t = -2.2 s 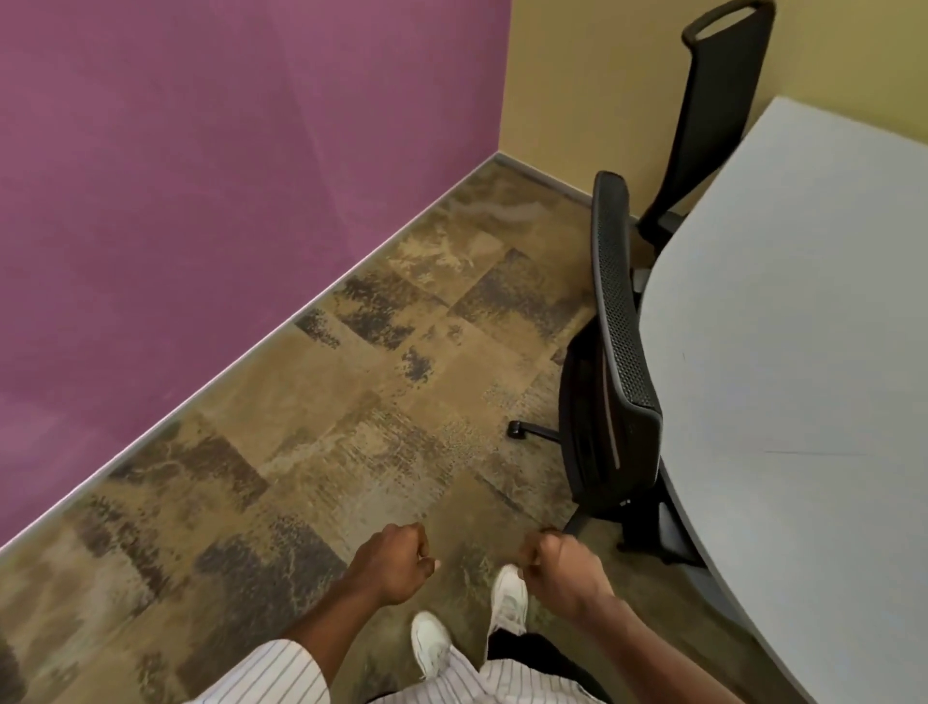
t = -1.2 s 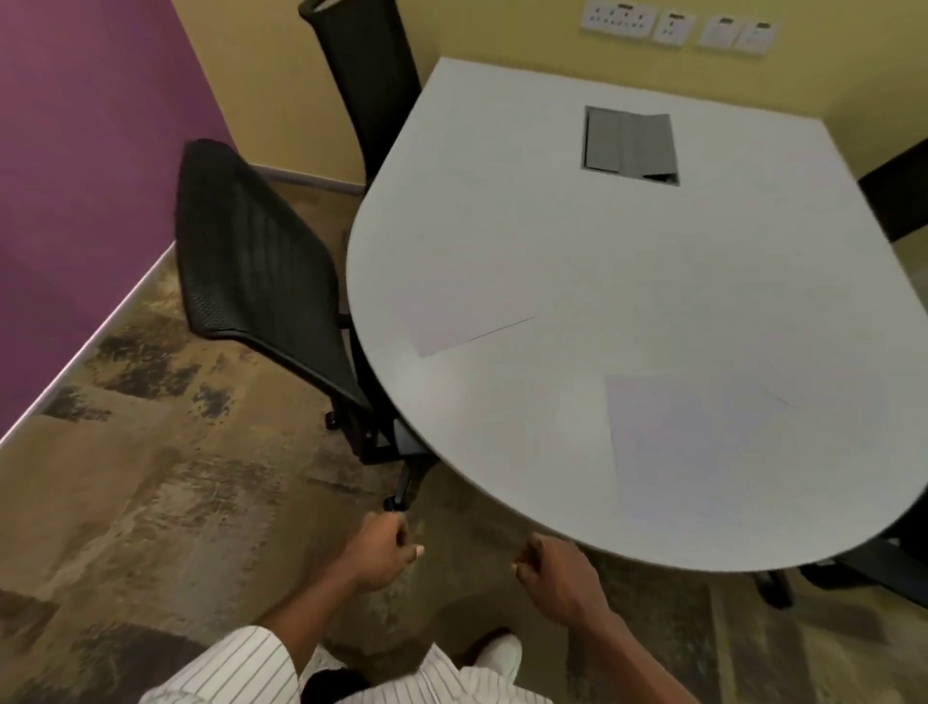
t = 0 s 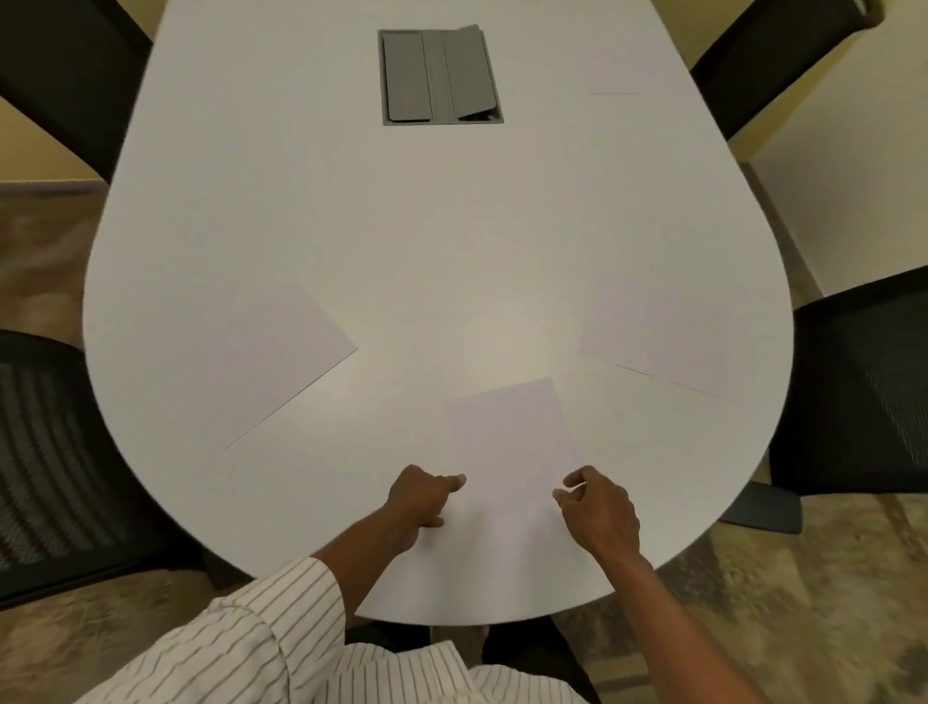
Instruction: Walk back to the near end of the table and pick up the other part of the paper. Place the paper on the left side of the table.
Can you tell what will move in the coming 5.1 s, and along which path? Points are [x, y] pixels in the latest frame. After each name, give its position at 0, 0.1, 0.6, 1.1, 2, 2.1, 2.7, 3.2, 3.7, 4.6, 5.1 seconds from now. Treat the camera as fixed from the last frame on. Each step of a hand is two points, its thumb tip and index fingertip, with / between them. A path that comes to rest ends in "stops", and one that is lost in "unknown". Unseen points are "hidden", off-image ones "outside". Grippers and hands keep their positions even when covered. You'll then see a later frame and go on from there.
white sheet of paper: [518, 463] [518, 463] [524, 469] [534, 482] [348, 610] [308, 660] outside outside outside outside outside
left hand: [463, 477]/[439, 488] [468, 462]/[437, 473] [492, 447]/[456, 464] [511, 491]/[503, 483] [282, 698]/[295, 702] outside outside outside outside outside outside
right hand: [559, 489]/[569, 485] [565, 473]/[578, 465] [562, 459]/[586, 443] [567, 459]/[582, 448] [389, 566]/[398, 568] [349, 612]/[359, 616] outside outside outside outside outside

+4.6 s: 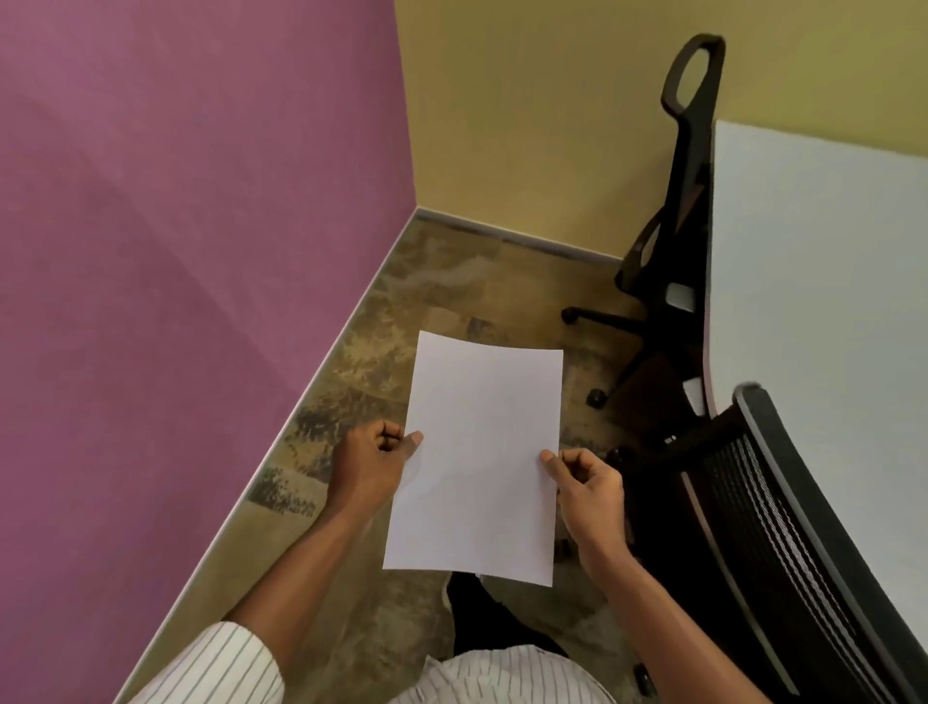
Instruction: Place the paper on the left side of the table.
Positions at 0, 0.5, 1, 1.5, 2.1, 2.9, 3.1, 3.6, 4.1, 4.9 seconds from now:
white sheet of paper: [480, 457] [481, 312] [527, 234] [623, 211] [766, 212] [814, 196] [812, 197] [809, 219] [807, 224] [803, 229]
left hand: [417, 433]/[410, 447] [430, 299]/[423, 308] [501, 216]/[492, 221] [606, 189]/[598, 191] [753, 187]/[743, 189] [814, 183]/[803, 182] [814, 187]/[807, 183] [811, 207]/[804, 204] [802, 211]/[797, 207] [796, 217]/[793, 210]
right hand: [549, 453]/[542, 465] [539, 326]/[532, 335] [576, 266]/[568, 277] [659, 260]/[647, 265] [782, 266]/[769, 271] [813, 238]/[803, 242] [806, 237]/[796, 243] [798, 256]/[795, 262] [798, 260]/[795, 269] [798, 264]/[794, 277]

